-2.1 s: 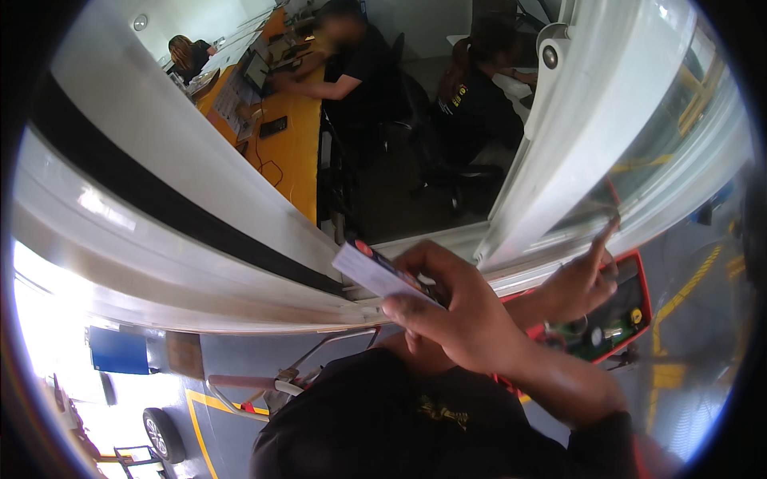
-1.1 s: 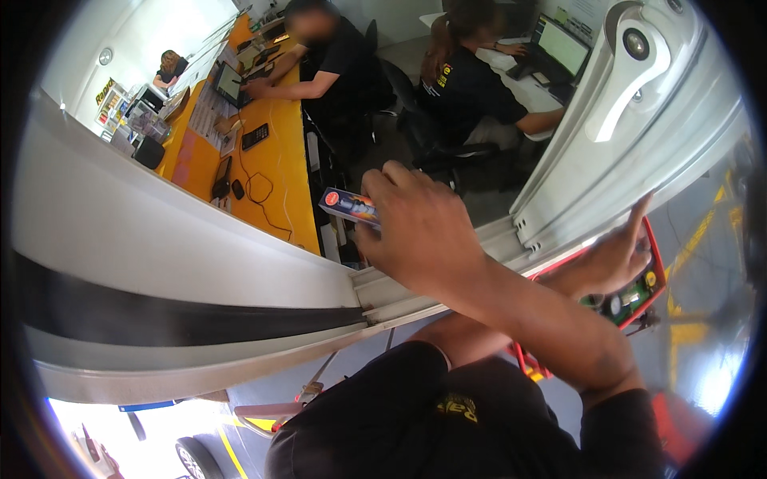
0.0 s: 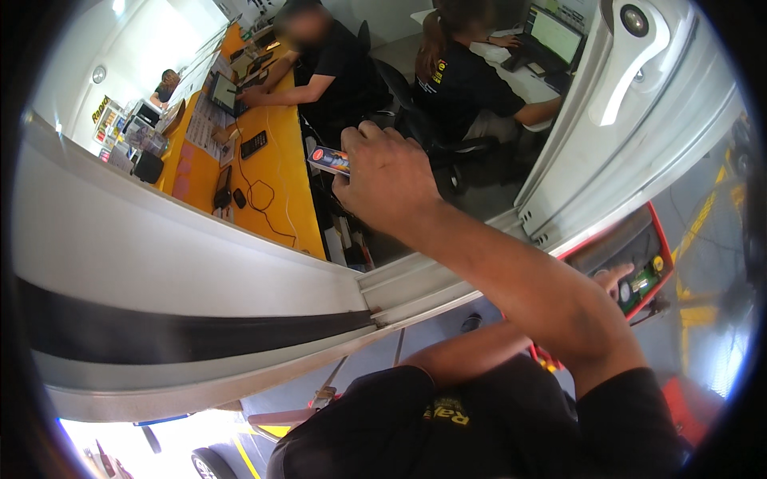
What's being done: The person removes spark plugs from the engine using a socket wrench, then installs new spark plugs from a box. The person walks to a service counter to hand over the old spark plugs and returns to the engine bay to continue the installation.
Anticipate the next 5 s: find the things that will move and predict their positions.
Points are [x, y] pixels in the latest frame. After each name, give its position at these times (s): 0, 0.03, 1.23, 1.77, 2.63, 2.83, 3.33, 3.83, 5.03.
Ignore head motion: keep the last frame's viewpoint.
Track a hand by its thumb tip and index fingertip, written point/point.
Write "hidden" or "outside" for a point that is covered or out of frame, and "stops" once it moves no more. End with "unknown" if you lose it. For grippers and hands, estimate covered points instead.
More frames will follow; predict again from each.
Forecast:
small dark blue parts box: [336, 162] [336, 161] [349, 166] [350, 169] [352, 170] [353, 171] [353, 173] [317, 150] [352, 151]
left hand: [600, 318]/[615, 268] [599, 319]/[615, 271] [595, 341]/[613, 303] [597, 340]/[614, 304] [599, 343]/[615, 312] [598, 345]/[614, 314] [596, 351]/[611, 323] [575, 354]/[586, 326] [528, 364]/[535, 345]
right hand: [350, 175]/[357, 154] [350, 174]/[357, 154] [361, 178]/[368, 159] [362, 182]/[369, 162] [362, 183]/[370, 162] [363, 183]/[372, 163] [364, 182]/[370, 164] [336, 163]/[338, 147] [367, 161]/[377, 139]

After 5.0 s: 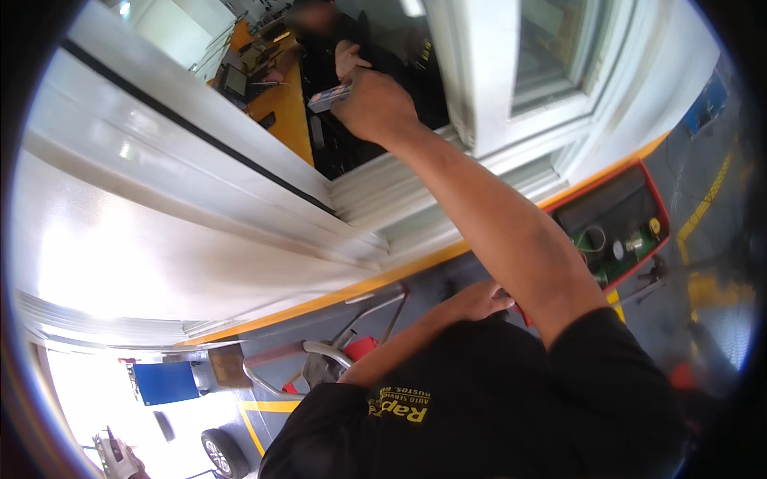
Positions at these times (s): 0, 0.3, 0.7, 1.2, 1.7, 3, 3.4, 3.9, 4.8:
small dark blue parts box: [332, 97] [334, 67] [344, 64] hidden hidden hidden hidden hidden hidden
white-framed sliding window pane: [554, 57] [554, 57] [554, 57] [554, 57] [554, 57] outside [355, 0] [294, 21] hidden
left hand: [511, 301]/[518, 283] [483, 293]/[489, 282] [450, 297]/[457, 280] [437, 291]/[446, 282] [488, 291]/[494, 285] [406, 51]/[418, 34] [289, 102]/[296, 99] [249, 140]/[265, 116] [647, 400]/[647, 392]
right hand: [342, 101]/[352, 89] [341, 72]/[349, 66] [330, 67]/[350, 62] [272, 102]/[288, 72] [560, 317]/[567, 307] [575, 359]/[580, 351] [573, 354]/[577, 346] [581, 385]/[586, 375] unknown

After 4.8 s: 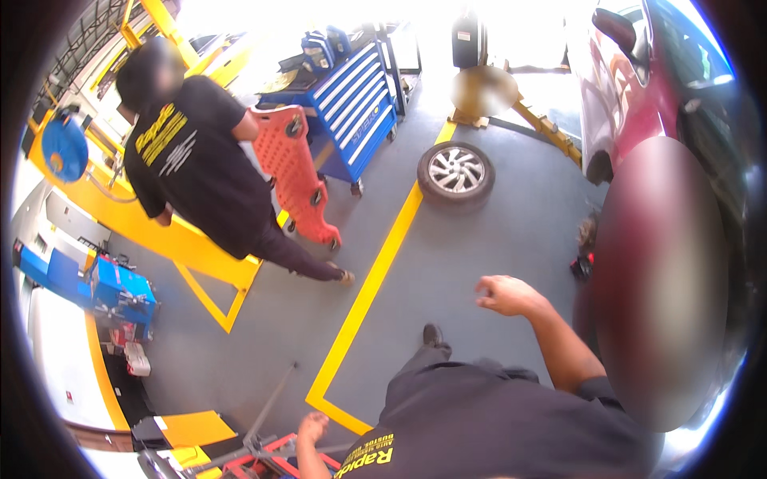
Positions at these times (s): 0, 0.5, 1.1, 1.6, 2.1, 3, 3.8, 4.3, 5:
left hand: [329, 417]/[326, 413] [345, 200]/[344, 200] [352, 151]/[352, 157] [373, 70]/[371, 77] [360, 45]/[356, 49] [391, 38]/[390, 45] [401, 44]/[401, 51] [407, 44]/[409, 49] [376, 28]/[369, 32]
right hand: [479, 304]/[481, 291] [491, 142]/[496, 143] [407, 35]/[409, 37] [405, 46]/[406, 49] [421, 43]/[421, 45] [399, 18]/[399, 18] [398, 19]/[395, 19] [394, 25]/[388, 22] [398, 27]/[390, 21]

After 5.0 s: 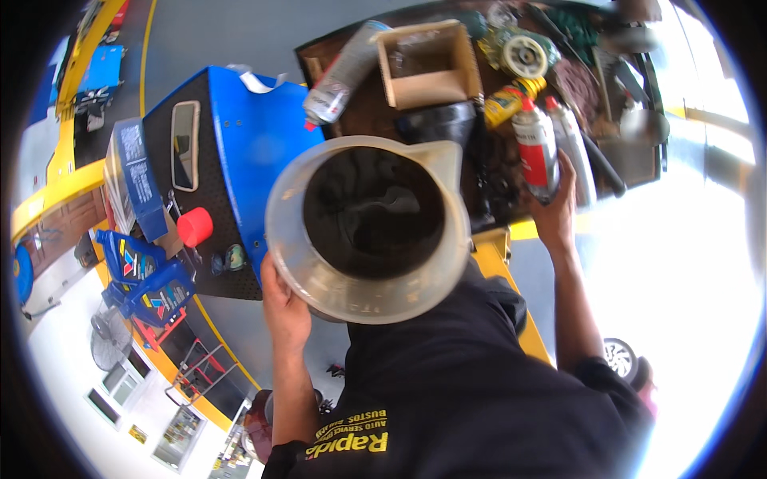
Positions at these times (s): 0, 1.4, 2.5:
left hand: [308, 274]/[294, 249] [311, 288]/[301, 272] [297, 281]/[285, 273]
right hand: [528, 192]/[560, 152] [459, 144]/[465, 101] [622, 184]/[620, 128]

